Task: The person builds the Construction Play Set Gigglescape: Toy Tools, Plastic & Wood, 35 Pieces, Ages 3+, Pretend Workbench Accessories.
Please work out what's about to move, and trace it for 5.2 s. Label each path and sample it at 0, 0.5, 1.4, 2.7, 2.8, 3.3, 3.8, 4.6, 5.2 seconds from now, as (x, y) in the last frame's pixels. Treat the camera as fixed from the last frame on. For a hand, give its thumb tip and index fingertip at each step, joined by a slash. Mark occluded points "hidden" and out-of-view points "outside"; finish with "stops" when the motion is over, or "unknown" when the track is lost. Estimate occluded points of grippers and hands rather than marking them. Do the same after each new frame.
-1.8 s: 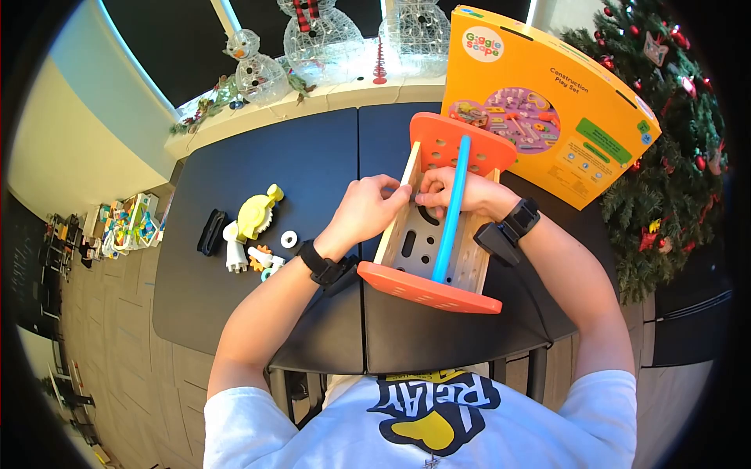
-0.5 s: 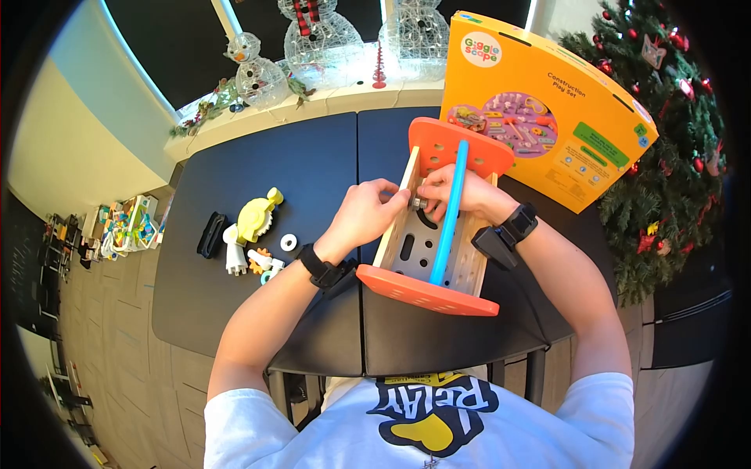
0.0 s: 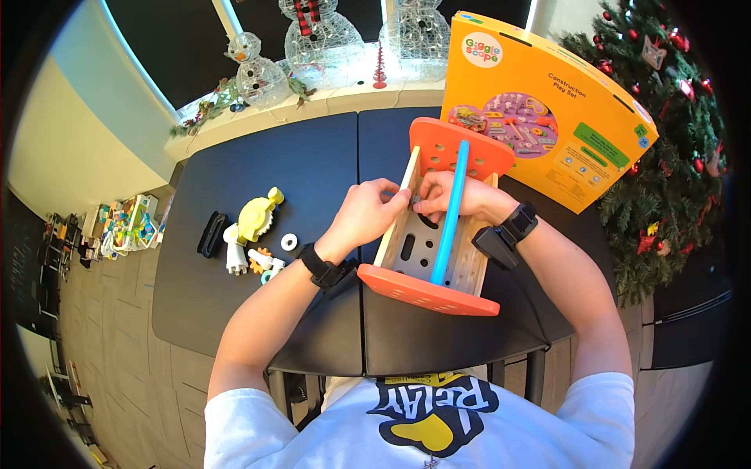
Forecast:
wooden toy toolbox with orange ends and blue handle: (438, 226) (438, 227) (436, 227) (435, 227) (436, 226) (435, 226) (436, 225) (415, 216) (406, 204)
left hand: (408, 193)/(394, 194) (408, 194)/(395, 192) (407, 194)/(394, 192) (408, 194)/(395, 193) (408, 194)/(395, 193) (407, 194)/(394, 192) (396, 193)/(386, 190) (325, 226)/(331, 199) (307, 179)/(337, 202)
right hand: (412, 204)/(423, 208) (416, 217)/(421, 203) (416, 224)/(421, 209) (411, 209)/(423, 213) (411, 210)/(420, 207) (409, 203)/(420, 209) (420, 211)/(418, 196) (521, 132)/(508, 131) (473, 131)/(450, 144)

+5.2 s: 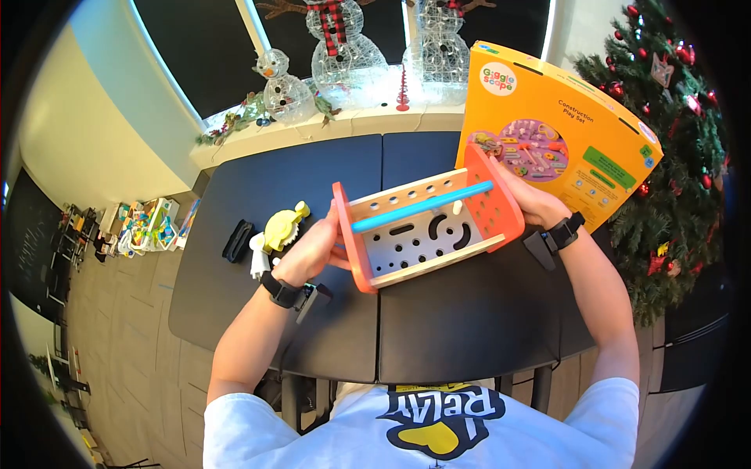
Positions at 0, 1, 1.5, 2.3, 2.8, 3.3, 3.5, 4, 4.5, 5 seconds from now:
wooden toy toolbox with orange ends and blue handle: (425, 223) (413, 179) (414, 196) (409, 203) stops
orange toy gear: (284, 267) (284, 267) (284, 267) (284, 267) (286, 268) (284, 269) (280, 259) (364, 271) (375, 241) (382, 263)
white toy bolt: hidden hidden hidden (288, 269) hidden hidden hidden hidden (366, 278) (383, 256)
gray toy screw: hidden (437, 157) (443, 198) (441, 226) stops
left hand: (336, 195)/(362, 218) (335, 210)/(336, 174) (326, 244)/(337, 203) (281, 280)/(293, 263) (278, 263)/(278, 256) (275, 279)/(283, 260) (278, 270)/(280, 246) (354, 289)/(359, 251) (361, 292)/(373, 245) (376, 276)/(364, 243)
right hand: (489, 156)/(467, 167) (502, 211)/(487, 142) (490, 225)/(491, 168) (493, 222)/(484, 201) (424, 268)/(414, 260) (408, 281)/(398, 272) (403, 280)/(396, 269) (370, 275)/(363, 260) (388, 254)/(378, 236) (392, 276)/(380, 249)

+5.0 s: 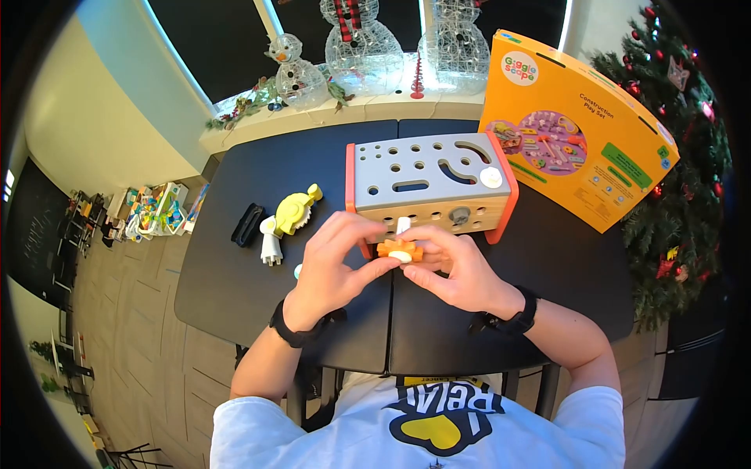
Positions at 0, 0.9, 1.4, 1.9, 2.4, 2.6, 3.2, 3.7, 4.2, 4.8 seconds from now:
yellow toy circular saw: (290, 215) (290, 215) (290, 215) (290, 215) (290, 215) (290, 215) (290, 180) (326, 129) (365, 127) (360, 133)
orange toy gear: (400, 250) (422, 232) (422, 227) (425, 223) (411, 221) stops
white toy bolt: (401, 243) (418, 238) (418, 232) (420, 226) (412, 228) stops
left hand: (393, 263)/(382, 228) (413, 252)/(434, 182) (416, 243)/(437, 179) (418, 237)/(438, 179) (353, 179)/(350, 156) (286, 205)/(271, 194) (274, 204)/(263, 185) (338, 133)/(328, 102) (361, 140)/(351, 106) (360, 145)/(354, 111)
right hand: (410, 264)/(399, 236) (422, 242)/(415, 226) (423, 238)/(414, 219) (430, 239)/(426, 210) (484, 208)/(485, 194) (489, 197)/(491, 147) (470, 214)/(456, 163) stops

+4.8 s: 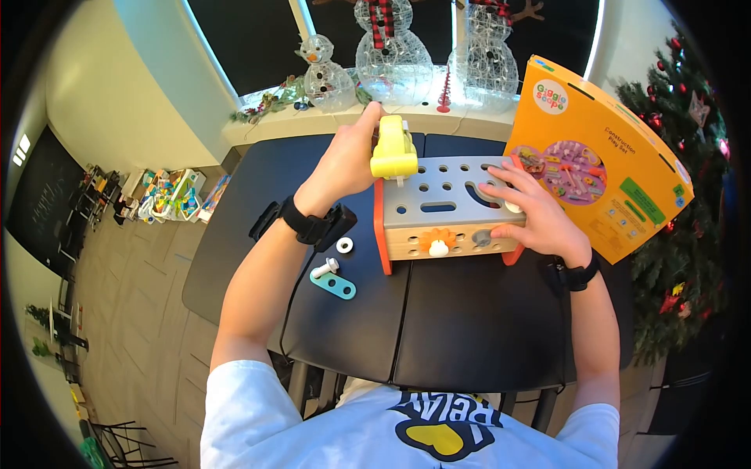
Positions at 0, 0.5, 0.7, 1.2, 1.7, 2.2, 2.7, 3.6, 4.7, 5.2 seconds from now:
wooden toy toolbox with orange ends and blue handle: (448, 209) (448, 208) (454, 209) (461, 227) (460, 226) (468, 221) (459, 213) (457, 232) (466, 221) (466, 221)
yellow toy circular saw: (393, 147) (395, 149) (403, 152) (452, 180) (452, 178) (453, 171) (395, 118) (404, 154) stops
orange toy gear: (438, 240) (438, 240) (438, 240) (467, 256) (459, 257) (461, 258) (449, 208) (439, 189) (438, 183) (438, 183)
white toy bolt: (438, 247) (438, 247) (438, 247) (470, 262) (463, 264) (467, 264) (459, 211) (440, 179) stops
white toy bolt: (324, 269) (324, 269) (324, 269) (344, 248) (370, 223) (388, 212) (385, 200) (400, 222) (403, 229) (403, 229)
white toy nut: (344, 245) (344, 245) (344, 245) (344, 245) hidden hidden hidden hidden (415, 229) (416, 235)
gray toy screw: (481, 238) (481, 238) (481, 238) (510, 240) (505, 239) hidden hidden hidden (481, 180) (481, 180)
left hand: (391, 158)/(389, 124) (397, 160)/(393, 125) (383, 173)/(372, 133) (337, 275)/(326, 262) (371, 235)/(371, 218) (390, 222)/(384, 209) (380, 206)/(381, 199) (375, 225)/(369, 218) (411, 249)/(408, 208) (371, 225)/(369, 218)
right hand: (492, 237)/(483, 189) (494, 236)/(484, 189) (500, 235)/(487, 188) (520, 241)/(502, 193) (505, 254)/(503, 206) (472, 260)/(451, 239) (474, 233)/(424, 185) (454, 223)/(417, 171) (421, 237)/(418, 221) (424, 238)/(421, 232)

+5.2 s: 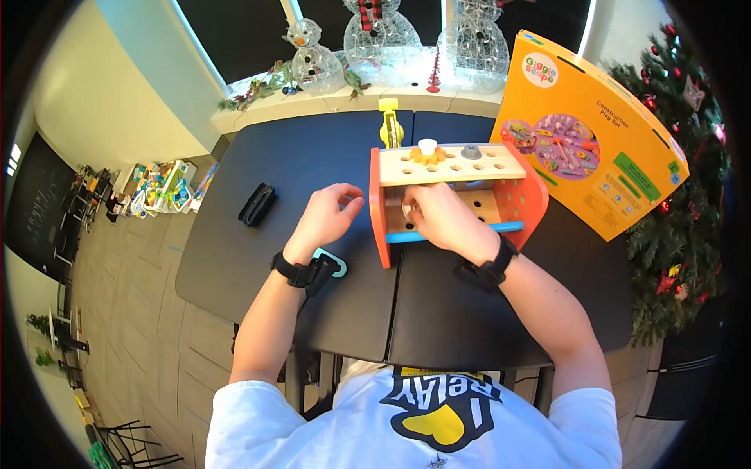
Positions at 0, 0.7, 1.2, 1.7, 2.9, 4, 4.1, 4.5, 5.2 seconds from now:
left hand: (360, 200)/(358, 194) (373, 200)/(370, 199) stops
right hand: (414, 212)/(412, 206) (402, 203)/(395, 195) (409, 204)/(404, 198) (406, 201)/(398, 192) (410, 213)/(402, 201) (403, 199)/(399, 194) (405, 201)/(400, 196) (403, 205)/(397, 196) (403, 207)/(396, 196)

